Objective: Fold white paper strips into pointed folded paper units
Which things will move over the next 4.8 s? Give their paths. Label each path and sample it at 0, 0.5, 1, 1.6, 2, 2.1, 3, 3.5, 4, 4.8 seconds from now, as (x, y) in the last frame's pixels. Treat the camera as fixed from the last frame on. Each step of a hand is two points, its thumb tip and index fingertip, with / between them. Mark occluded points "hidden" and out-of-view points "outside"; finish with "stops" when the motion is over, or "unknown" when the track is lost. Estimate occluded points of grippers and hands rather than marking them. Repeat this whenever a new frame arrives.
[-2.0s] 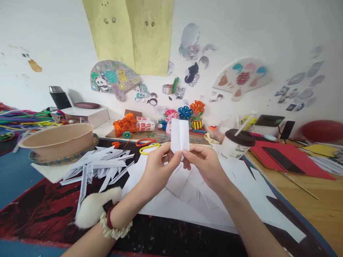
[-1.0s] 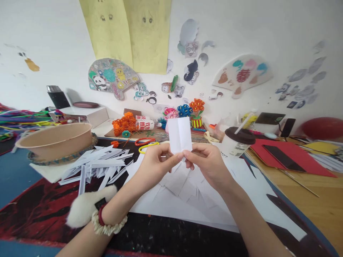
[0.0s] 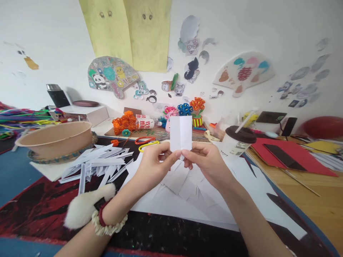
left hand: (183, 152)/(180, 161) (179, 148)/(176, 165) (186, 152)/(181, 167) (181, 149)/(178, 158) (177, 148)/(174, 158) (176, 148)/(173, 159) (176, 148)/(175, 159) (176, 148)/(176, 160) (176, 148)/(176, 158) (174, 147)/(172, 160)
right hand: (182, 151)/(181, 155) (183, 152)/(183, 152) (185, 149)/(186, 153) (183, 148)/(184, 151) (181, 148)/(181, 150) (180, 149)/(179, 151) (181, 149)/(187, 158) (181, 149)/(188, 158) (183, 148)/(185, 158) (177, 154)/(179, 162)

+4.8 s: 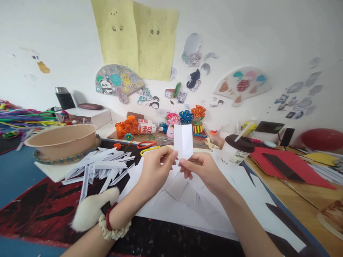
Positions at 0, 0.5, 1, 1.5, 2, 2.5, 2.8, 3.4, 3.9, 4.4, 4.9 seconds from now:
folded white paper piece: (183, 142) (183, 152) (184, 165) (185, 164) (188, 167) (185, 169) (181, 167) (184, 165) (186, 167) (185, 168) (183, 168)
left hand: (177, 152)/(175, 165) (178, 155)/(176, 161) (178, 155)/(174, 161) (175, 157)/(184, 155) (180, 160)/(188, 156) (185, 156)/(182, 161) (179, 152)/(178, 158) (179, 153)/(180, 158) (181, 154)/(177, 161) (179, 152)/(177, 158) (177, 152)/(174, 159)
right hand: (180, 159)/(181, 168) (185, 152)/(183, 162) (182, 156)/(189, 167) (184, 153)/(189, 167) (186, 152)/(182, 160) (185, 154)/(180, 161) (183, 158)/(176, 156) (182, 159)/(177, 158) (182, 159)/(177, 158) (180, 163)/(175, 159) (178, 164)/(175, 162)

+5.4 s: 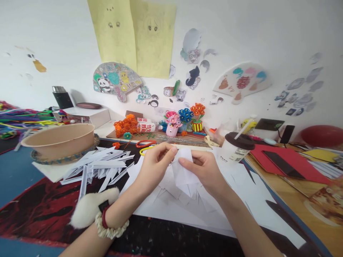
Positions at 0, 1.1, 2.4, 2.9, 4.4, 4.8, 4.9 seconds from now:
folded white paper piece: (184, 170) (185, 170) (187, 172) (188, 174) (182, 153) (184, 144) (186, 143)
left hand: (178, 149)/(177, 159) (179, 155)/(175, 162) (181, 156)/(177, 161) (179, 154)/(177, 162) (173, 146)/(168, 149) (180, 153)/(174, 158) (183, 157)/(177, 158)
right hand: (178, 160)/(179, 164) (179, 161)/(175, 159) (178, 163)/(175, 161) (179, 167)/(178, 167) (190, 151)/(184, 138) (182, 152)/(180, 156) (187, 148)/(187, 159)

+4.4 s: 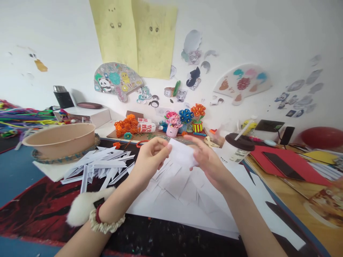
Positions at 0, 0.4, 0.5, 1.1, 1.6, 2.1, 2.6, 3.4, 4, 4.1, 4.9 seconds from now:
folded white paper piece: (182, 153) (185, 144) (187, 143) (184, 143) (182, 140) (185, 141) (188, 145) (188, 144) (193, 142) (193, 141) (183, 139)
left hand: (173, 146)/(169, 149) (181, 153)/(174, 158) (184, 157)/(177, 158) (175, 157)/(183, 162) (180, 152)/(176, 156) (177, 153)/(175, 161) (178, 154)/(174, 164) (178, 153)/(178, 164) (184, 156)/(183, 165) (185, 156)/(185, 165) (181, 152)/(177, 160)
right hand: (190, 152)/(185, 139) (183, 153)/(180, 156) (188, 149)/(188, 159) (190, 149)/(190, 160) (186, 153)/(182, 154) (182, 157)/(182, 163) (181, 158)/(180, 164) (184, 156)/(185, 163) (187, 153)/(188, 162) (187, 153)/(188, 161) (186, 154)/(184, 158)

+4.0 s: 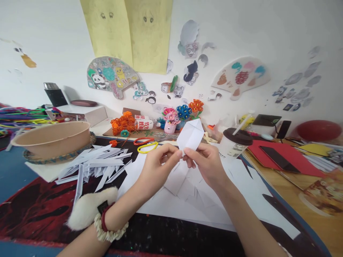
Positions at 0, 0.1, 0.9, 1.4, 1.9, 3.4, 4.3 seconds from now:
folded white paper piece: (190, 138) (190, 137) (180, 135) stops
left hand: (181, 152)/(181, 162) (182, 152)/(182, 162) (178, 148)/(174, 157) (178, 149)/(173, 161) (177, 150)/(174, 163) (175, 149)/(171, 162) (173, 149)/(170, 164)

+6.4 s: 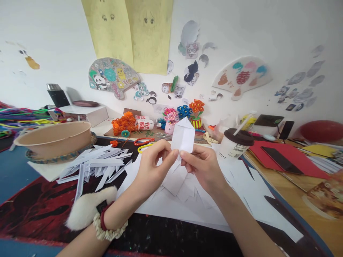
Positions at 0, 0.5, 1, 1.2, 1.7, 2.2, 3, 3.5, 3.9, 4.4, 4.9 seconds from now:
left hand: (179, 151)/(173, 162) (183, 153)/(180, 165) (185, 155)/(182, 165) (183, 154)/(181, 166) (184, 155)/(181, 167) (184, 155)/(182, 161) (179, 152)/(174, 162) stops
right hand: (181, 153)/(183, 160) (183, 151)/(184, 154) (185, 150)/(186, 154) (185, 149)/(187, 153) (184, 150)/(186, 156) (185, 149)/(188, 155) (182, 150)/(180, 154) (182, 149)/(184, 159) (185, 147)/(182, 160) (180, 151)/(179, 160) (181, 151)/(185, 162)

